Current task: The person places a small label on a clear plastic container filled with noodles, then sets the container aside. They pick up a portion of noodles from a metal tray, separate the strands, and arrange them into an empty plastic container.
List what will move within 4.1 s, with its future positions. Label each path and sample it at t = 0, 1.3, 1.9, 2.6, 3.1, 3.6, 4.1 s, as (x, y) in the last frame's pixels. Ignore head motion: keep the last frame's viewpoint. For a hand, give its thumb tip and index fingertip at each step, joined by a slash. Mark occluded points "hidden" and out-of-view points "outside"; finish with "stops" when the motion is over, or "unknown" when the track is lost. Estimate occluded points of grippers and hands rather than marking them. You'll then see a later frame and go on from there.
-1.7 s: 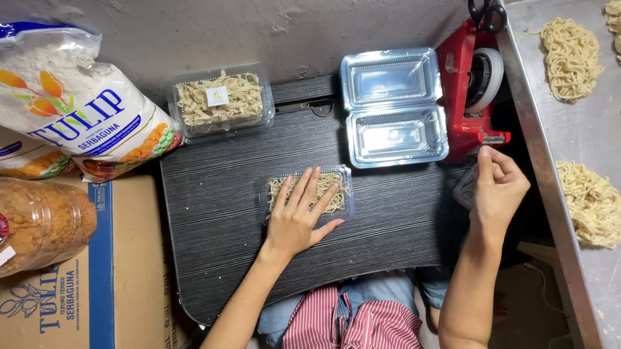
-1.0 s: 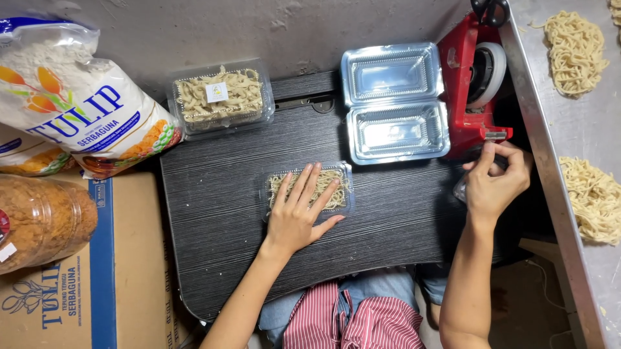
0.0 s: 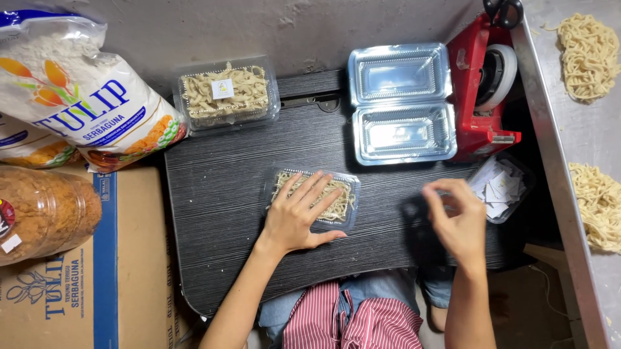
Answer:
left hand: (346, 236)/(343, 189) (343, 233)/(341, 197) (343, 233)/(340, 197) (341, 251)/(342, 199) (342, 254)/(342, 201) (345, 252)/(342, 200) (350, 248)/(349, 202)
right hand: (427, 188)/(428, 186) (355, 219)/(357, 219) (352, 219)/(353, 216) (354, 216)/(351, 215) (366, 209)/(358, 209) (362, 219)/(361, 223) (368, 216)/(360, 216)

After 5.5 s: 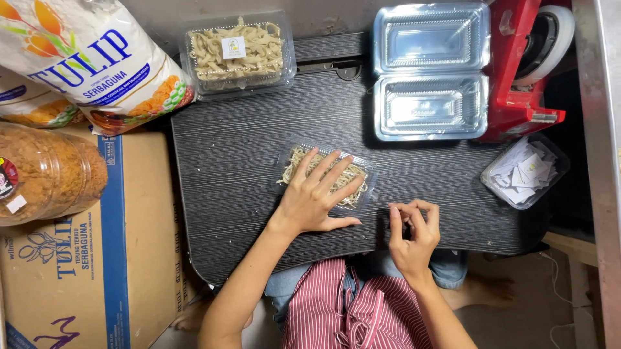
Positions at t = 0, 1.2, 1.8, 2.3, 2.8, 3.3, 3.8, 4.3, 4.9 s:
clear plastic container of noodles: (326, 177) (325, 177) (325, 178) (337, 175) (337, 173) (337, 175) (336, 174) (339, 175) (345, 182)
small white paper label: hidden hidden hidden hidden hidden (496, 171) (496, 171) (497, 172) (403, 185)
small plastic tub of labels: (525, 172) (525, 172) (525, 172) (525, 172) (535, 168) (496, 170) (483, 170) stops
left hand: (363, 225)/(362, 179) (364, 230)/(360, 180) (281, 153)/(280, 140) (306, 156)/(299, 157) (307, 155)/(303, 156) (304, 156)/(302, 157) (308, 158)/(300, 157) (309, 160)/(307, 155) (316, 173)/(312, 167)
right hand: (394, 208)/(391, 204) (389, 196)/(374, 186) (362, 206)/(372, 179) (520, 185)/(526, 177) (553, 188)/(585, 168) (483, 193)/(487, 186) (481, 173)/(505, 157) (502, 169)/(508, 175) (408, 190)/(417, 173)

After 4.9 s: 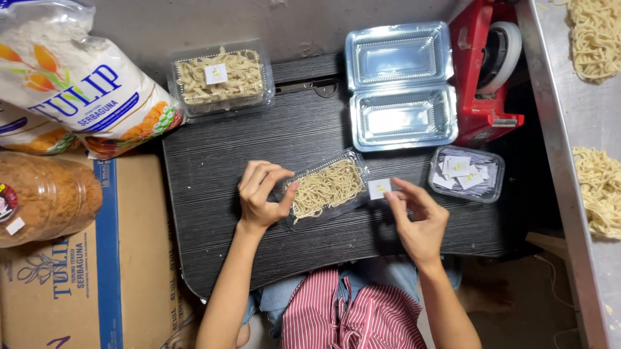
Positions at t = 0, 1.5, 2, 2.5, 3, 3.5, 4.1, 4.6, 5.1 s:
small white paper label: (379, 188) (322, 190) stops
left hand: (298, 181)/(294, 176) (316, 207)/(317, 197) stops
right hand: (387, 193)/(393, 177) (498, 112)/(505, 119) (501, 106)/(504, 118) (506, 108)/(507, 109) (503, 124)/(502, 123) (501, 132)/(525, 139) (498, 131)/(532, 121) (500, 129)/(509, 132) (500, 130)/(507, 141)

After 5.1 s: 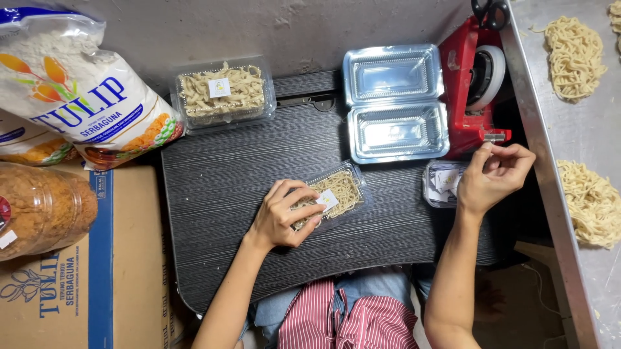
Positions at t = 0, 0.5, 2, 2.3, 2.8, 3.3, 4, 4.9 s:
small white paper label: (327, 201) (327, 201) (310, 193) (301, 182) (290, 189) (292, 190) stops
left hand: (319, 216)/(323, 208) (320, 217)/(323, 209) (309, 199)/(310, 197) (302, 190)/(293, 181) (283, 184)/(287, 179) (285, 184)/(285, 183) (286, 186)/(287, 187) (292, 191)/(291, 188)
right hand: (493, 145)/(499, 155) (492, 145)/(509, 134) (314, 191)/(302, 159) (309, 186)/(310, 148) (311, 182)/(307, 155) (310, 190)/(303, 159) (306, 191)/(301, 161) (303, 190)/(303, 162)

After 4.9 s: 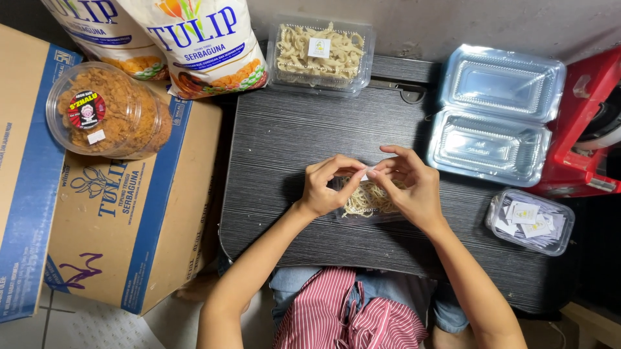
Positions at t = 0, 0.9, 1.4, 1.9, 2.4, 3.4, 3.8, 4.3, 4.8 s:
clear plastic container of noodles: (378, 196) (378, 196) (381, 195) (382, 194) (382, 195) (379, 194) (368, 193) (361, 141) (333, 61)
small white paper label: (366, 174) (369, 170) (381, 193) (383, 195) (383, 194) (375, 196) (375, 196) (356, 147) (334, 61)
left hand: (362, 171)/(363, 168) (359, 170)/(359, 173) (365, 198)/(367, 196) (372, 203)/(374, 201) (372, 199)/(373, 199) (339, 154)/(344, 156) (318, 142)/(332, 154) (271, 140)/(293, 121) (298, 143)/(280, 93)
right hand: (372, 174)/(381, 146) (376, 175)/(394, 135) (394, 193)/(401, 143) (396, 191)/(401, 145) (384, 176)/(395, 142) (426, 209)/(436, 211) (400, 203)/(412, 202) (394, 149)/(406, 144) (376, 68)/(384, 66)

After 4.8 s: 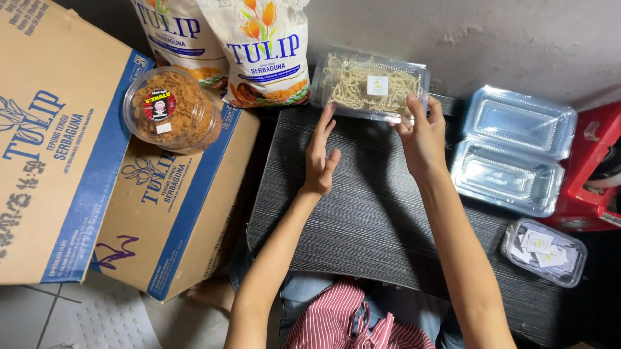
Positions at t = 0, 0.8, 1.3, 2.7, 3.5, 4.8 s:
clear plastic container of noodles: (372, 87) (360, 75) (356, 71) stops
small white paper label: (377, 85) (358, 64) stops
empty clear plastic clamshell container: (513, 150) (513, 150) (513, 150) (518, 147) (531, 152) (411, 196)
left hand: (339, 151)/(327, 108) (333, 140)/(318, 96) (337, 143)/(326, 96) (438, 191)/(460, 183) (441, 188)/(451, 178) (386, 138)/(397, 152)
right hand: (411, 95)/(417, 95) (405, 92)/(399, 96) (396, 95)/(389, 99) (488, 185)/(483, 178) (561, 215)/(553, 206) (401, 250)/(400, 233)

